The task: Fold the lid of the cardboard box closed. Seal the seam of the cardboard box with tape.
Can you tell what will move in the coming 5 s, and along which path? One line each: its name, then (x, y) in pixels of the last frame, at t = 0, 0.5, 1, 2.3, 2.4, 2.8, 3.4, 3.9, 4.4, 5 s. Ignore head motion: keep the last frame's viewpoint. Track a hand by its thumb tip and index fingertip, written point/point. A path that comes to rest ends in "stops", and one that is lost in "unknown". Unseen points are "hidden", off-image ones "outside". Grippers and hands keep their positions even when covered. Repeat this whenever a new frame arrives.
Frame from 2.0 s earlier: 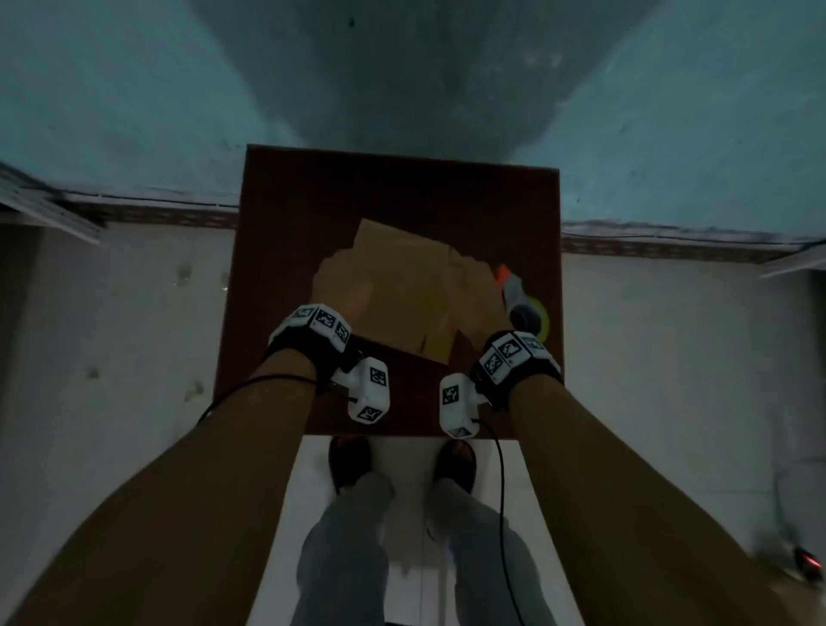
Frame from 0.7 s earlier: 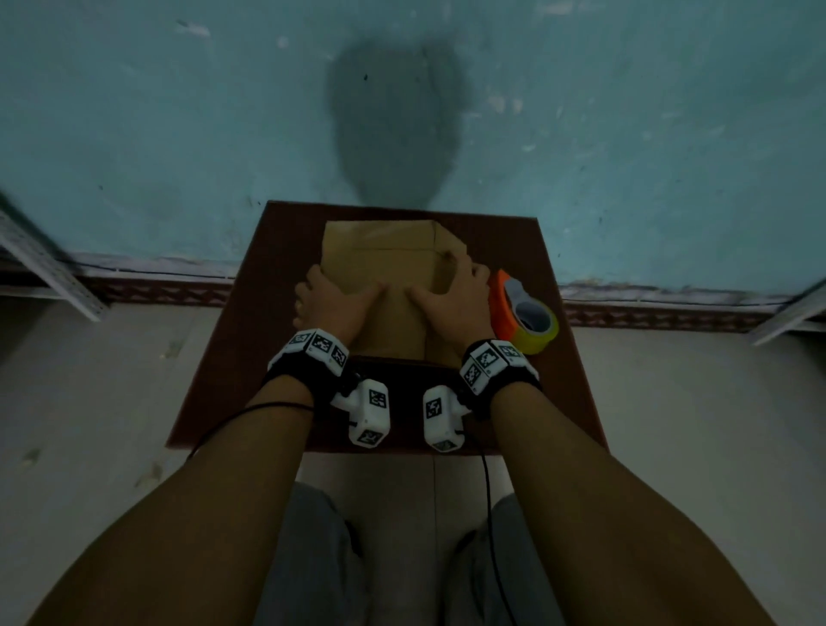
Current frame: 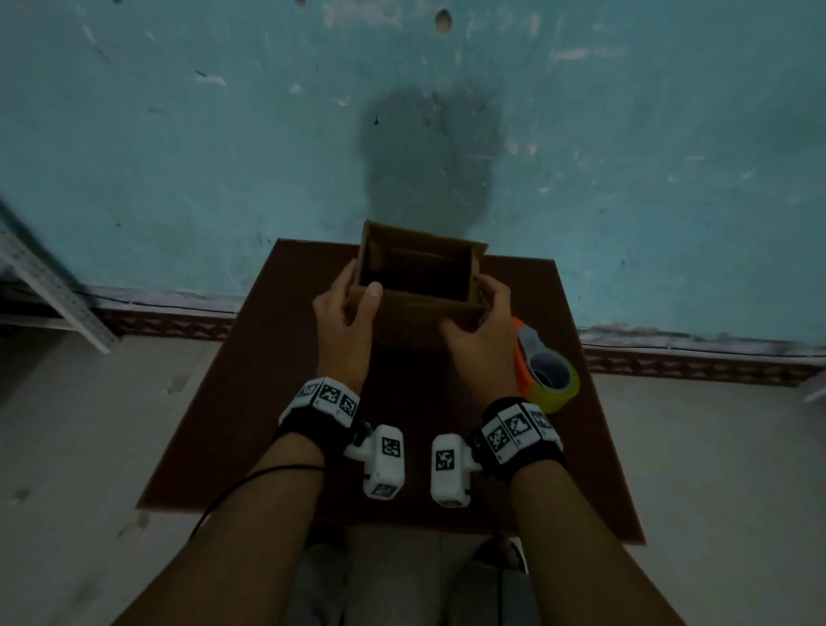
brown cardboard box: (418, 287) (394, 280) (391, 294) (391, 304) (392, 305) (397, 317) (400, 322) (399, 322) (395, 319) (385, 323)
orange tape dispenser with tape roll: (545, 368) (545, 368) (545, 368) (545, 368) (545, 368) (545, 368) (545, 368) (528, 348) (496, 256) (395, 260)
left hand: (375, 282)/(351, 257) (361, 293)/(340, 262) (360, 312)/(344, 293) (367, 301)/(318, 249) (370, 302)/(327, 252) (369, 294)/(358, 276) (356, 290)/(359, 278) (354, 286)/(358, 290) (355, 285)/(356, 283) (346, 284)/(354, 275)
right hand: (440, 322)/(471, 275) (418, 293)/(450, 271) (427, 302)/(447, 278) (429, 312)/(452, 256) (428, 307)/(442, 271) (433, 300)/(444, 284) (484, 295)/(494, 289) (505, 358)/(525, 360) (498, 244)/(495, 273) (363, 230)/(407, 261)

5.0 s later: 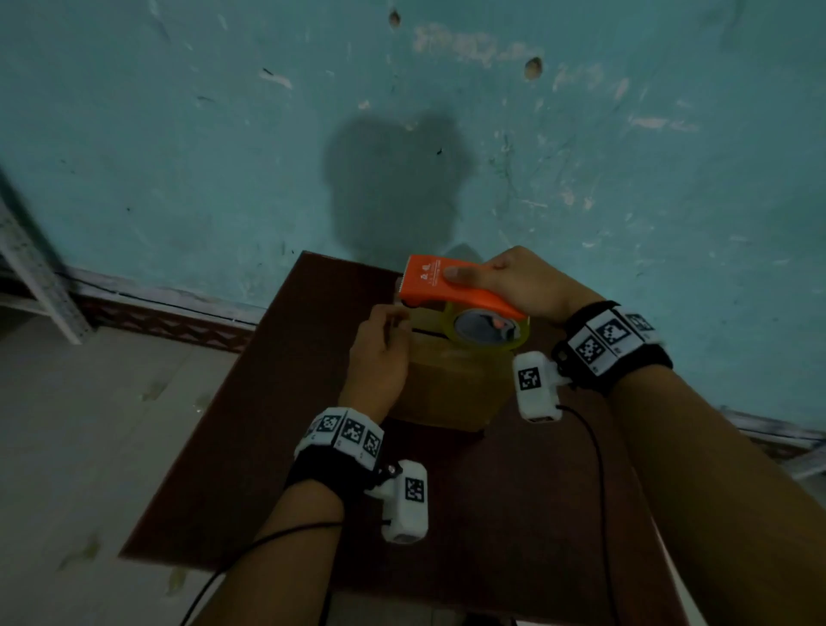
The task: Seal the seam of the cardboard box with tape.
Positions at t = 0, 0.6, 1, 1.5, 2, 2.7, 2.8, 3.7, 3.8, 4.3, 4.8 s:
orange tape dispenser with tape roll: (466, 302) (443, 309) (431, 311) (411, 311) (405, 316) (408, 320) (408, 321) (421, 320) (423, 320) (421, 322) (426, 326)
left hand: (405, 319)/(414, 310) (386, 301)/(398, 309) (364, 293)/(373, 299) (324, 302)/(330, 304) (391, 329)/(395, 345) (395, 339)/(393, 355) (392, 345)/(392, 357) (371, 340)/(369, 308) (395, 339)/(386, 304) (435, 349)/(389, 321) (435, 345)/(401, 315)
right hand: (445, 266)/(482, 305) (431, 272)/(467, 303) (424, 280)/(464, 309) (412, 276)/(456, 301) (413, 279)/(452, 302) (406, 287)/(448, 301) (405, 286)/(447, 303) (417, 278)/(458, 302) (418, 277)/(459, 300) (413, 278)/(454, 295) (415, 282)/(460, 298)

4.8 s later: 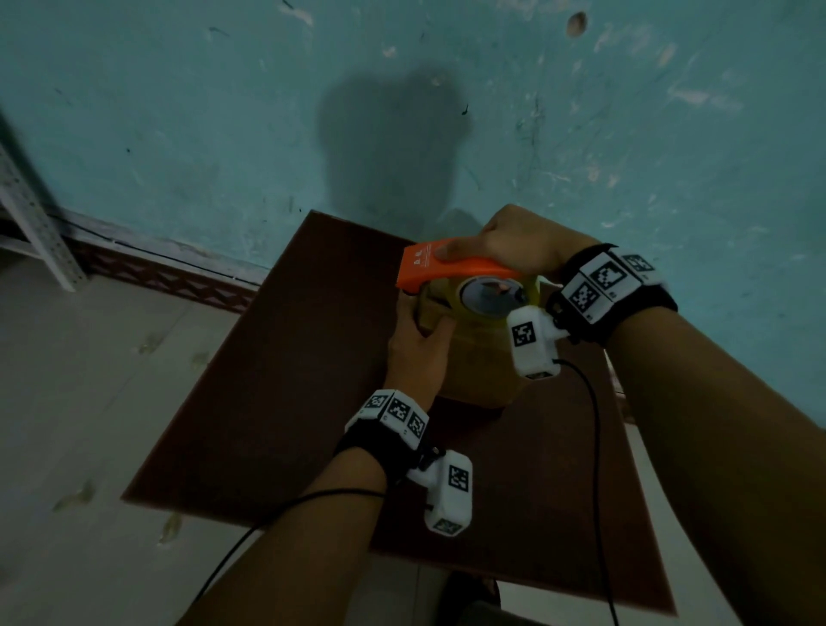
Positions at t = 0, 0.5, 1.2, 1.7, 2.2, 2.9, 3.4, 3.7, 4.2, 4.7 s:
brown cardboard box: (475, 348) (484, 347) (488, 349) (497, 360) (522, 373) (508, 369) (498, 371) (501, 371) (509, 371) (511, 370)
orange tape dispenser with tape roll: (469, 279) (497, 283) (504, 293) (526, 306) (564, 320) (559, 309) (552, 331) (611, 337) (652, 354) (639, 375)
left hand: (450, 312)/(416, 280) (456, 305)/(433, 283) (468, 319)/(442, 268) (447, 321)/(447, 284) (469, 328)/(461, 282) (490, 382)/(468, 307) (476, 389)/(459, 311) (473, 390)/(460, 312) (476, 352)/(460, 306) (469, 338)/(477, 309)
right hand: (436, 244)/(482, 265) (460, 250)/(509, 269) (468, 259)/(507, 281) (491, 277)/(528, 294) (523, 292)/(564, 306) (520, 272)/(556, 297) (513, 303)/(547, 321) (574, 307)/(609, 328) (616, 327)/(646, 345) (605, 346)/(635, 367)

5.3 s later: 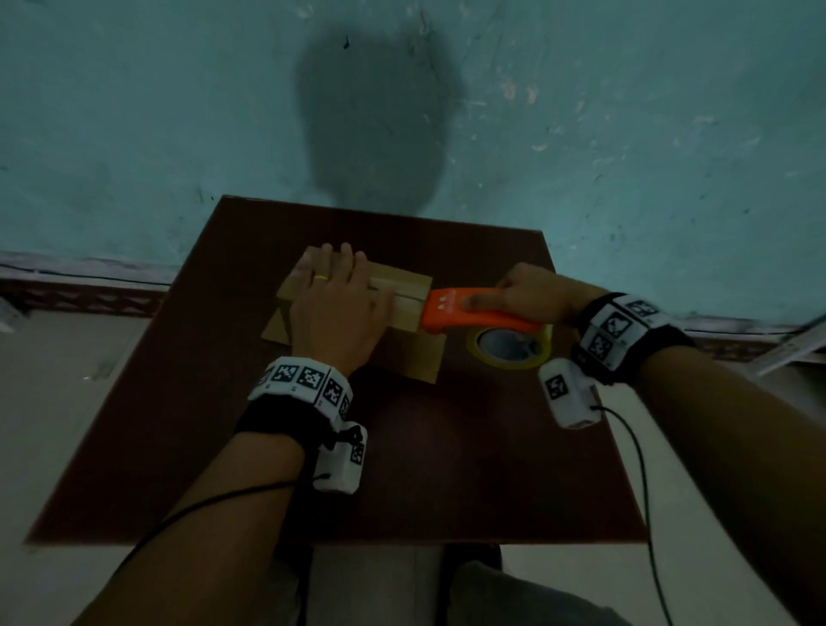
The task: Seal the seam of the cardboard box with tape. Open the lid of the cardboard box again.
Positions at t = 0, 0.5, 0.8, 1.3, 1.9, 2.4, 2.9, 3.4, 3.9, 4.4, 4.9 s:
brown cardboard box: (361, 314) (327, 310) (320, 304) (319, 301) (324, 299) (366, 280) (367, 277) (371, 292) (374, 297) (380, 299) (376, 288)
orange tape dispenser with tape roll: (488, 327) (460, 330) (433, 350) (499, 310) (518, 324) stops
left hand: (387, 286)/(359, 253) (397, 294)/(357, 254) (394, 314)/(350, 251) (390, 285)/(346, 235) (276, 249)/(210, 242) (292, 235)/(289, 261) (297, 232)/(287, 262) (317, 254)/(304, 270) (321, 295)/(308, 287) (338, 297)/(318, 224) (342, 292)/(339, 240)
right hand: (462, 298)/(498, 320) (428, 297)/(468, 318) (406, 332)/(448, 340) (491, 308)/(499, 283) (432, 284)/(446, 317) (428, 268)/(422, 288) (413, 322)/(428, 283) (395, 294)/(431, 281) (423, 271)/(421, 285) (439, 261)/(436, 288) (474, 255)/(439, 284)

